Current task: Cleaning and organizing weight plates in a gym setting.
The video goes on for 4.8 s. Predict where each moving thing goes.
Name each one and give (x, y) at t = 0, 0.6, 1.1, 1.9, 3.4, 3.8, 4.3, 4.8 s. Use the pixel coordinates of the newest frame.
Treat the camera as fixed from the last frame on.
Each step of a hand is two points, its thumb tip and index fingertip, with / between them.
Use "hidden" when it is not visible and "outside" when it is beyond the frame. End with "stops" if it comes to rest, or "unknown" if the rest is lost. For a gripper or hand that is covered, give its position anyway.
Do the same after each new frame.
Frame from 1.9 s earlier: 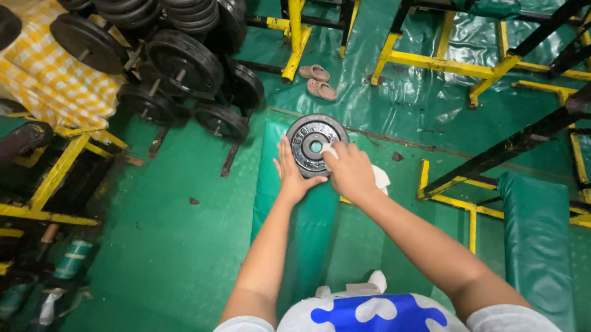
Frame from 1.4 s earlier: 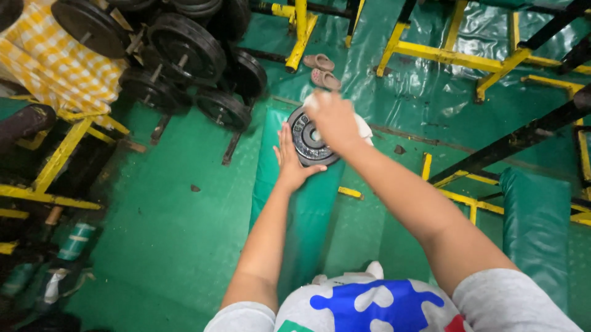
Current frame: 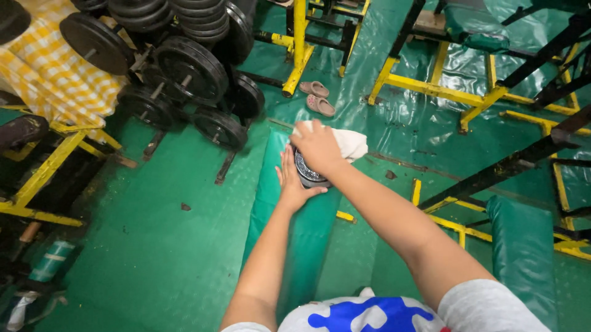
small black weight plate: (315, 162) (317, 157) (314, 159) (318, 155) (324, 173) (336, 186) (341, 172) (339, 157)
white cleaning cloth: (344, 143) (353, 165) (348, 145) (344, 153) (357, 182) (358, 212) (362, 194) (369, 164)
left hand: (326, 191)/(288, 147) (327, 192)/(286, 147) (326, 190)/(284, 146) (327, 189)/(286, 145) (336, 207)/(315, 163) (339, 227)/(330, 171) (346, 210)/(331, 161) (342, 176)/(325, 157)
right hand: (303, 144)/(298, 136) (337, 173)/(326, 157) (312, 146)/(301, 117) (349, 172)/(344, 146) (343, 170)/(367, 159) (359, 186)/(363, 177) (366, 162)/(353, 161) (371, 149)/(384, 139)

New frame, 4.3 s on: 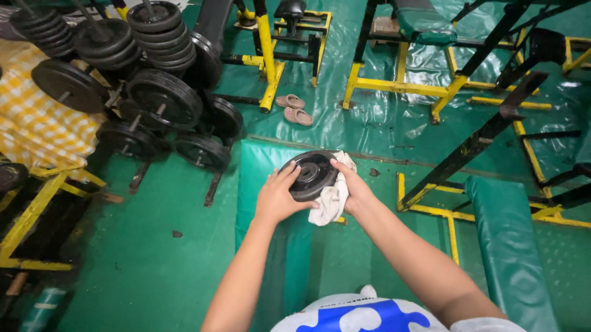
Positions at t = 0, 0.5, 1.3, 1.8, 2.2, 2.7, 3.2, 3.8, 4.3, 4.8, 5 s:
small black weight plate: (308, 175) (304, 161) (287, 162) (286, 172) (286, 173) (286, 170) stops
white cleaning cloth: (332, 194) (334, 164) (315, 154) (307, 152) (305, 150) (301, 151) (313, 168) (311, 161) (315, 179) (298, 157) (297, 160)
left hand: (317, 211)/(298, 166) (308, 179)/(291, 163) (267, 155)/(270, 159) (260, 166)/(260, 184) (261, 176)/(259, 186) (296, 205)/(250, 169) (295, 204)/(252, 168) (297, 203)/(253, 167) (295, 203)/(250, 168) (285, 179)/(256, 175) (274, 176)/(262, 182)
right hand: (331, 162)/(320, 164) (333, 150)/(345, 139) (304, 158)/(318, 139) (304, 154)/(312, 140) (304, 154)/(310, 140) (306, 163)/(309, 143) (285, 187)/(272, 165) (287, 176)/(274, 159) (301, 189)/(287, 168) (301, 173)/(303, 151) (300, 173)/(303, 151)

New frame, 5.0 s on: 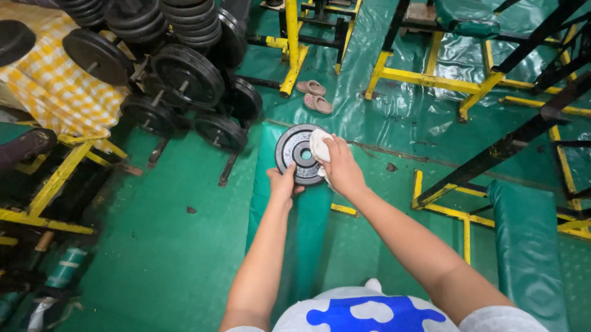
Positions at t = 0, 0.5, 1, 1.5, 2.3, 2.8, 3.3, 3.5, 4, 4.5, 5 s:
small black weight plate: (306, 155) (297, 179) (248, 224) (251, 196) (422, 188) (446, 187) (405, 138) (386, 117) (345, 101) (313, 74) (253, 90)
white cleaning cloth: (320, 148) (331, 170) (309, 157) (312, 149) (309, 152) (309, 152) (309, 152) (309, 152) (309, 152) (309, 152) hidden
left hand: (294, 163)/(281, 168) (277, 172)/(275, 171) (226, 227)/(226, 224) (220, 208)/(221, 199) (405, 173)/(398, 171) (430, 173)/(424, 176) (384, 130)/(379, 135) (368, 109)/(364, 114) (328, 101)/(320, 101) (297, 76)/(287, 79) (233, 85)/(229, 96)
right hand: (321, 162)/(326, 140) (326, 155)/(341, 140) (307, 144)/(324, 131) (317, 127)/(332, 112) (436, 177)/(432, 166) (465, 179)/(462, 173) (420, 125)/(415, 125) (400, 102)/(396, 101) (352, 83)/(347, 88) (315, 57)/(311, 64) (258, 78)/(259, 86)

